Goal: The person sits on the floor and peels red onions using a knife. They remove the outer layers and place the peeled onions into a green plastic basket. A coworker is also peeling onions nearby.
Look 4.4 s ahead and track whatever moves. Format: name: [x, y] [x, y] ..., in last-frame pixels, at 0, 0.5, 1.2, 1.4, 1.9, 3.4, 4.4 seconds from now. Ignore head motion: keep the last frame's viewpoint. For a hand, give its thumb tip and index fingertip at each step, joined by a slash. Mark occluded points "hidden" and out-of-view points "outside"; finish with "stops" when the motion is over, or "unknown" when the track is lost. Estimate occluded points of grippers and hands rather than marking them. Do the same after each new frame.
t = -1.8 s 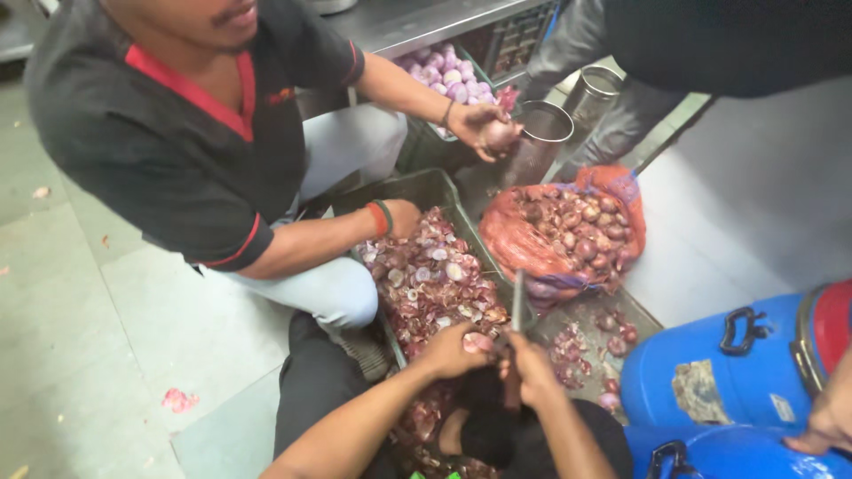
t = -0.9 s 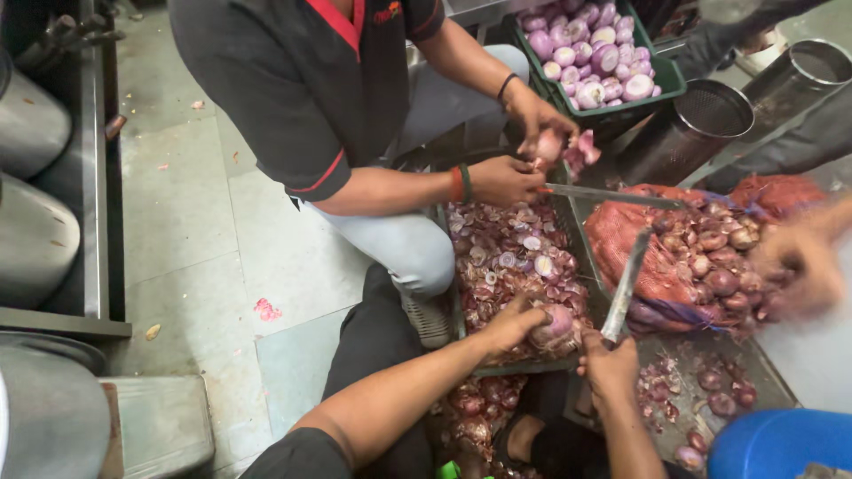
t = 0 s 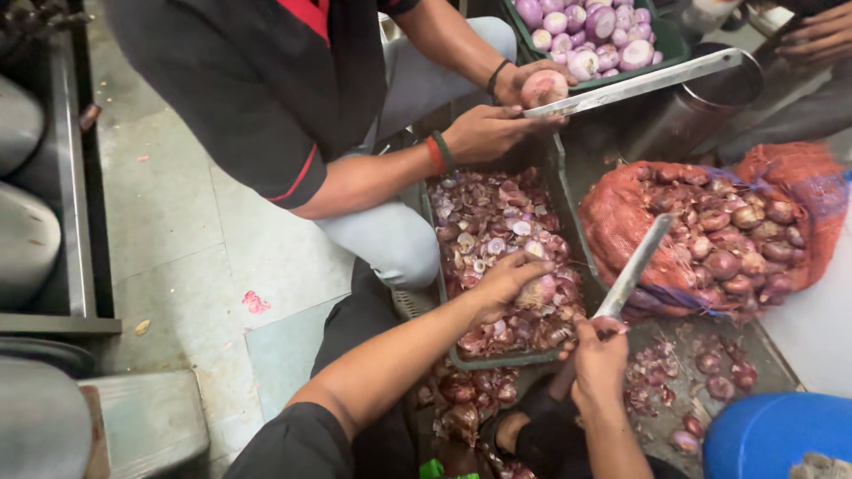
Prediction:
long knife with dark handle: [622, 287] [638, 294] [644, 273] [632, 272] [611, 266] [622, 270] [582, 267]
large red onion: [537, 289] [560, 287] [590, 305] [591, 305] [587, 306] [590, 313] [583, 323]
left hand: [555, 270]/[555, 264] [573, 297]/[568, 271] [588, 308]/[602, 287] [589, 309]/[604, 290] [589, 311]/[603, 293] [594, 322]/[606, 301] [591, 333]/[601, 310]
right hand: [580, 319]/[587, 325] [637, 328]/[608, 330] [639, 349]/[628, 362] [630, 344]/[618, 359] [621, 341]/[613, 359] [621, 337]/[610, 352] [573, 352]/[608, 360]

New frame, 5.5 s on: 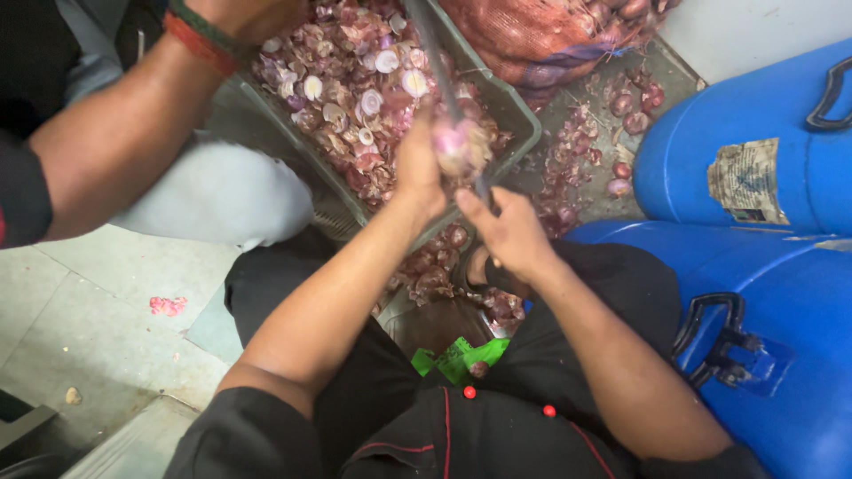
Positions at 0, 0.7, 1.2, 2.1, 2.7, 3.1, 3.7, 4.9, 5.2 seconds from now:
long knife with dark handle: [449, 100] [452, 61] [449, 66] [509, 26] [548, 86] [492, 103] [428, 105] [440, 107] [391, 224]
large red onion: [458, 144] [436, 135] [440, 138] [408, 113] [453, 137] [423, 157] [421, 180] [438, 170] [434, 142]
left hand: [427, 100]/[455, 112] [402, 96]/[441, 103] [416, 106]/[438, 110] [429, 123]/[406, 90] [423, 117]/[460, 114] [394, 124]/[438, 129] [399, 137]/[439, 147] [414, 135]/[454, 146] [406, 129]/[438, 127]
right hand: [462, 200]/[473, 222] [438, 177]/[466, 101] [439, 175]/[458, 103] [479, 136]/[508, 75] [503, 158]/[532, 136] [501, 168]/[488, 182] [458, 185]/[457, 205] [456, 170]/[460, 171] [431, 225]/[453, 222]

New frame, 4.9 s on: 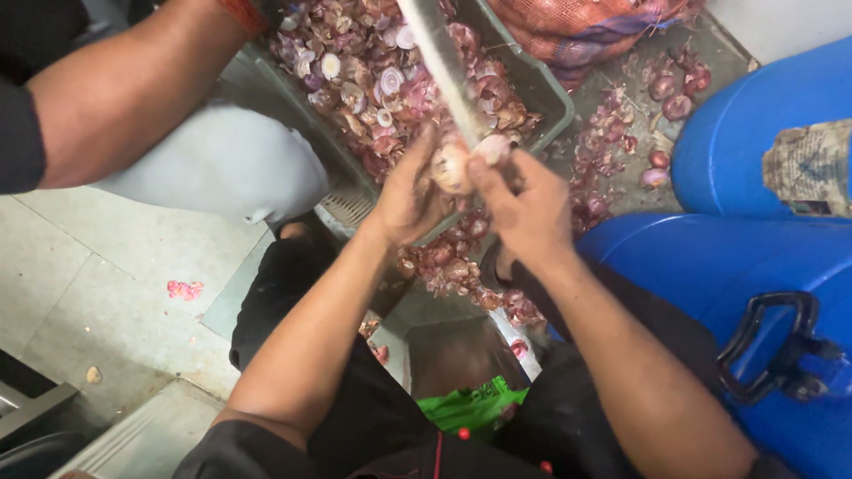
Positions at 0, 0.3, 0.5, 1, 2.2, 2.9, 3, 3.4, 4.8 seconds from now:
long knife with dark handle: [455, 93] [398, 232] [399, 101] [474, 49] [390, 177] [356, 143] [357, 146] [359, 122] [365, 146]
large red onion: [454, 168] [449, 135] [413, 136] [428, 145] [423, 164] [422, 155] [420, 156] [425, 147] [419, 147]
left hand: [425, 128]/[472, 139] [416, 120]/[453, 117] [394, 125]/[436, 114] [392, 115]/[437, 124] [404, 126]/[443, 146] [390, 114]/[431, 129] [388, 114]/[425, 126] [384, 110]/[429, 129] [385, 111]/[428, 114]
right hand: [474, 168]/[479, 169] [444, 232]/[471, 229] [457, 208]/[473, 187] [493, 135]/[504, 128] [436, 198]/[477, 174] [429, 191]/[470, 161] [428, 193]/[464, 165] [430, 184]/[473, 158] [429, 195]/[470, 165]

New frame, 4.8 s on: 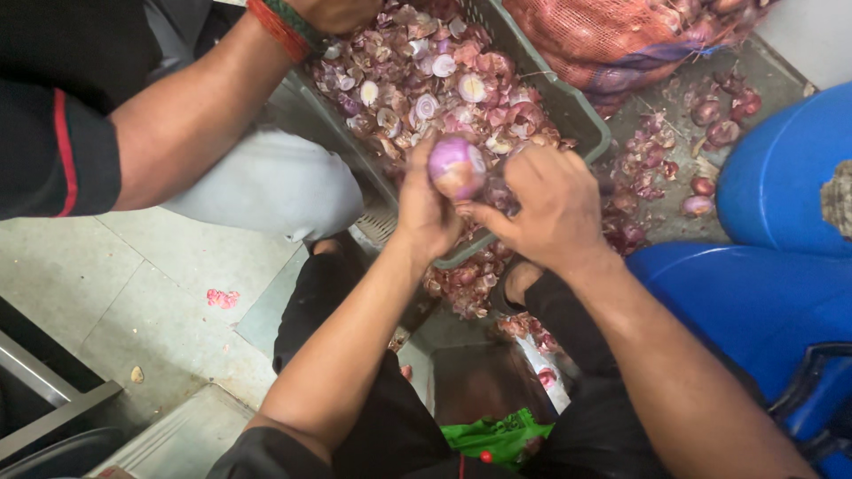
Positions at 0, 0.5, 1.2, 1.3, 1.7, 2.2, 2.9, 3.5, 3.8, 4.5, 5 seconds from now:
long knife with dark handle: [406, 166] [410, 232] [402, 227] [406, 233] [429, 152] [426, 155] [429, 158] [421, 188] [433, 128] [437, 155] [401, 221]
large red onion: [457, 168] [451, 160] [459, 165] [452, 162] [469, 175] [471, 176] [471, 162] [454, 147] [460, 153] [484, 159] [472, 145]
left hand: [426, 132]/[467, 136] [409, 129]/[458, 141] [429, 133]/[469, 149] [417, 127]/[464, 144] [444, 138]/[477, 153] [444, 139]/[475, 149] [441, 139]/[464, 131] [417, 133]/[454, 132] [429, 138]/[460, 141] [457, 156]/[481, 157] [440, 144]/[474, 138]
right hand: [466, 216]/[509, 188] [477, 224]/[510, 211] [476, 223]/[519, 214] [481, 225]/[520, 214] [474, 208]/[519, 187] [474, 212]/[517, 184] [482, 198]/[527, 171] [499, 195]/[535, 188] [520, 170]/[550, 159] [500, 193]/[541, 184] [497, 207]/[521, 199]

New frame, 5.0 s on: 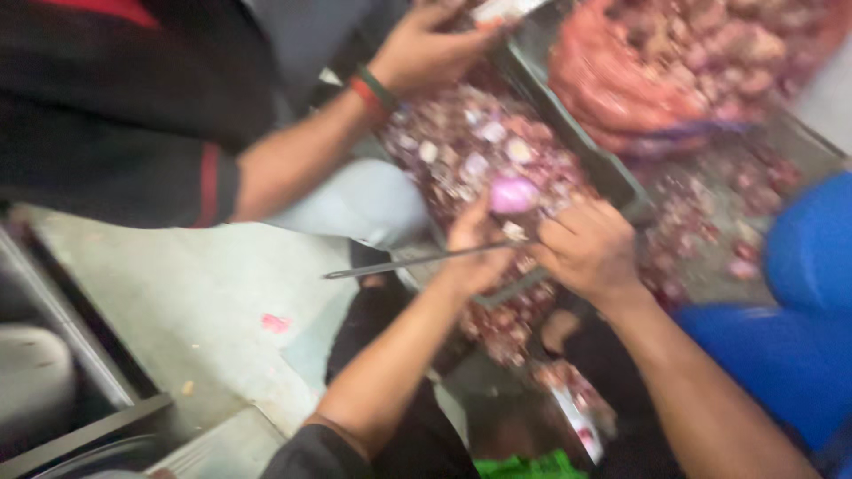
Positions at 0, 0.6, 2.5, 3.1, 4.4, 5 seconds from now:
long knife with dark handle: [446, 255] [472, 242] [851, 85] [666, 185] [730, 164] [794, 202]
left hand: [485, 193]/[515, 190] [482, 189]/[521, 193] outside [645, 90]/[626, 66] [560, 329]/[573, 311] [565, 323]/[573, 300]
right hand: [532, 250]/[554, 244] [533, 242]/[560, 237] [708, 149]/[737, 150] [729, 150]/[666, 168] [692, 181]/[696, 171] [738, 243]/[758, 242]

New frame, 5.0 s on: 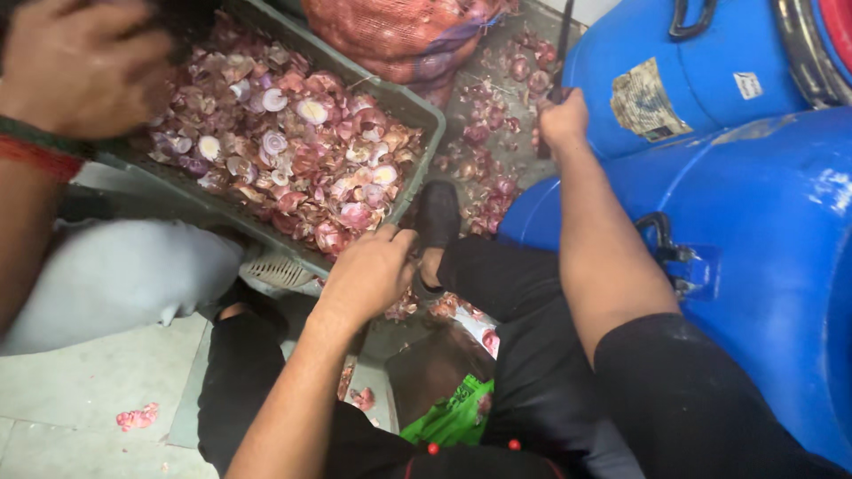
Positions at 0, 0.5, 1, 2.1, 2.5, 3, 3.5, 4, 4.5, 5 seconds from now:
long knife with dark handle: [563, 47] [548, 125] [534, 130] [549, 100] [546, 69] outside [451, 48] [417, 35] [378, 46] [392, 59]
small pale red onion: [553, 135] [553, 135] hidden hidden hidden [468, 71] [369, 176] [335, 168] [333, 173] [355, 164]
left hand: [412, 264]/[411, 238] [412, 256]/[406, 240] [413, 256]/[404, 241] [401, 264]/[396, 247] [398, 273]/[393, 256] [388, 208]/[372, 188] [386, 198]/[351, 155] [303, 181]/[314, 142] [331, 176]/[320, 144] [344, 177]/[337, 134]
right hand: [539, 105]/[554, 96] [543, 146]/[552, 149] [546, 144]/[548, 150] [534, 106]/[547, 99] [513, 113]/[520, 110] [473, 57]/[470, 60] [411, 130]/[411, 129] [427, 92]/[422, 105] [397, 122]/[400, 129] [417, 141]/[421, 175]

